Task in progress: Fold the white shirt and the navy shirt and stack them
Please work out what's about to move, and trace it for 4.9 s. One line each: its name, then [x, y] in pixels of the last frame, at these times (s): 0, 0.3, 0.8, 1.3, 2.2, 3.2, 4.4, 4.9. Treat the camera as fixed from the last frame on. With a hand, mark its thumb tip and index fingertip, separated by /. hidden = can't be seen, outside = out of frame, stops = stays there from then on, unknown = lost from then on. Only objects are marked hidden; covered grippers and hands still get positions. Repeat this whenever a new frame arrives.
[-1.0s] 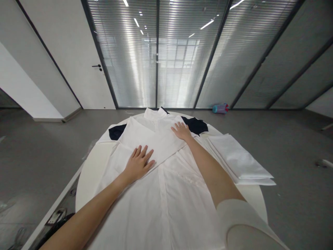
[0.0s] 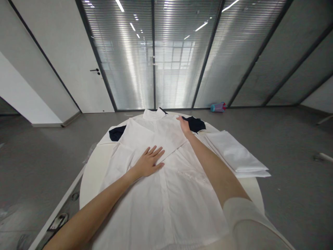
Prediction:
white button-up shirt: [161, 170] [160, 170] [160, 168] [161, 167] [163, 163] [161, 167] stops
left hand: [164, 164]/[165, 151] [163, 164]/[165, 151] [138, 138]/[146, 138] [143, 143]/[147, 141] [144, 142]/[148, 142] [158, 127]/[157, 122] [154, 126]/[151, 120] [160, 128]/[161, 128]
right hand: [178, 117]/[175, 119] [202, 124]/[190, 121] [195, 119]/[184, 119] [168, 112]/[168, 112] [162, 113]/[160, 110] [158, 129]/[161, 125] [155, 125]/[161, 120] [172, 121]/[170, 122]

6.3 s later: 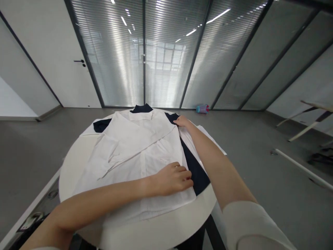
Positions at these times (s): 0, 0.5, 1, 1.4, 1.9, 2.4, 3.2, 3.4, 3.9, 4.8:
white button-up shirt: [142, 156] [139, 159] [137, 158] [135, 159] [133, 159] [133, 159] [131, 160] [131, 159] stops
left hand: [188, 182]/[186, 183] [165, 190]/[163, 191] [149, 199]/[153, 200] [143, 203]/[148, 198] [138, 203]/[144, 200] [134, 204]/[141, 205] [172, 176]/[171, 160] [176, 191]/[175, 163] [174, 193]/[174, 167] [175, 197]/[181, 187]
right hand: [174, 123]/[175, 125] [164, 118]/[165, 117] [156, 111]/[158, 111] [146, 117]/[148, 115] [144, 117]/[144, 116] [143, 116]/[144, 116] [141, 115]/[143, 111] [139, 117]/[144, 112] [140, 111]/[145, 110] [137, 116]/[143, 113]

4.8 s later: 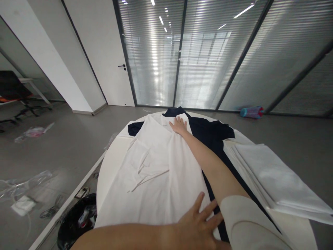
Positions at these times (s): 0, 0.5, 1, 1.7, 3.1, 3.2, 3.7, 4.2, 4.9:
white button-up shirt: [161, 172] [161, 203] [161, 178] [172, 178] [177, 172] [177, 172] [177, 172] [178, 176] [177, 171]
left hand: outside/[233, 243] [184, 176]/[184, 183] [143, 131]/[141, 130] [152, 122]/[151, 121] [171, 123]/[172, 123] [171, 123]/[172, 123] [173, 122]/[172, 124] [182, 147]/[181, 136] [174, 122]/[169, 117]
right hand: [170, 122]/[175, 118] [126, 184]/[120, 184] [95, 232]/[94, 231] [159, 241]/outside outside outside outside outside outside

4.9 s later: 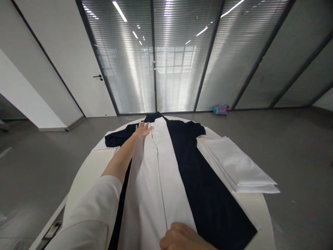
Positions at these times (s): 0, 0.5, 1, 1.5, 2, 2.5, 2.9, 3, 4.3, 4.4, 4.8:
white button-up shirt: [156, 176] [156, 180] [154, 181] [155, 182] [156, 177] [156, 176] [156, 176] [158, 174] [154, 182] [153, 183] [152, 186]
left hand: [152, 127]/[148, 123] [151, 166]/[153, 151] [152, 172]/[154, 156] [153, 158]/[153, 145] [150, 128]/[146, 124] [164, 132]/[160, 126] [169, 130]/[165, 123] [169, 129]/[166, 124] unknown
right hand: outside outside outside/[123, 242] outside/[109, 236] outside/[113, 234] outside/[113, 234] outside/[113, 237] outside/[114, 239] [132, 243]/[123, 241] [133, 249]/[124, 245] [138, 227]/[137, 223]

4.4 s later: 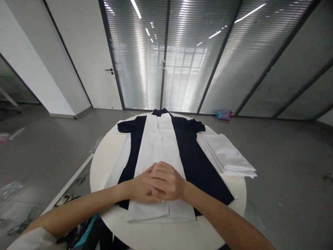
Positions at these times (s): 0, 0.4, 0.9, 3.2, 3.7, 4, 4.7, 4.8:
white button-up shirt: [160, 158] [159, 159] [161, 162] [159, 145] stops
left hand: [163, 202]/[169, 187] outside/[180, 230] [122, 203]/[142, 201] [144, 154]/[137, 164] [143, 153]/[140, 156] [142, 152]/[138, 155] [142, 154]/[139, 145] [142, 154]/[140, 147]
right hand: [149, 186]/[143, 184] [151, 179]/[149, 179] [197, 189]/[183, 188] [181, 158]/[181, 164] [180, 157]/[180, 160] [179, 157]/[179, 155] stops

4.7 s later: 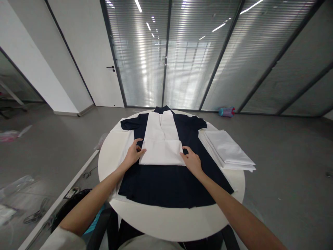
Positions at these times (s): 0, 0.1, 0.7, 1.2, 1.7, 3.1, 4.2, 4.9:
white button-up shirt: [162, 140] [162, 140] [162, 139] [162, 139] [161, 140] [162, 138] [162, 156] [162, 159]
left hand: [145, 149]/[142, 140] [145, 149]/[144, 143] [145, 148]/[145, 147] [152, 147]/[154, 142] [161, 154]/[161, 144] [150, 162]/[156, 160] [158, 177]/[165, 163] [156, 126]/[159, 122]
right hand: [181, 153]/[182, 148] [181, 153]/[182, 148] [181, 152]/[182, 149] [172, 152]/[172, 145] [163, 155]/[165, 143] [177, 165]/[172, 159] [175, 182]/[169, 167] [175, 173]/[170, 168]

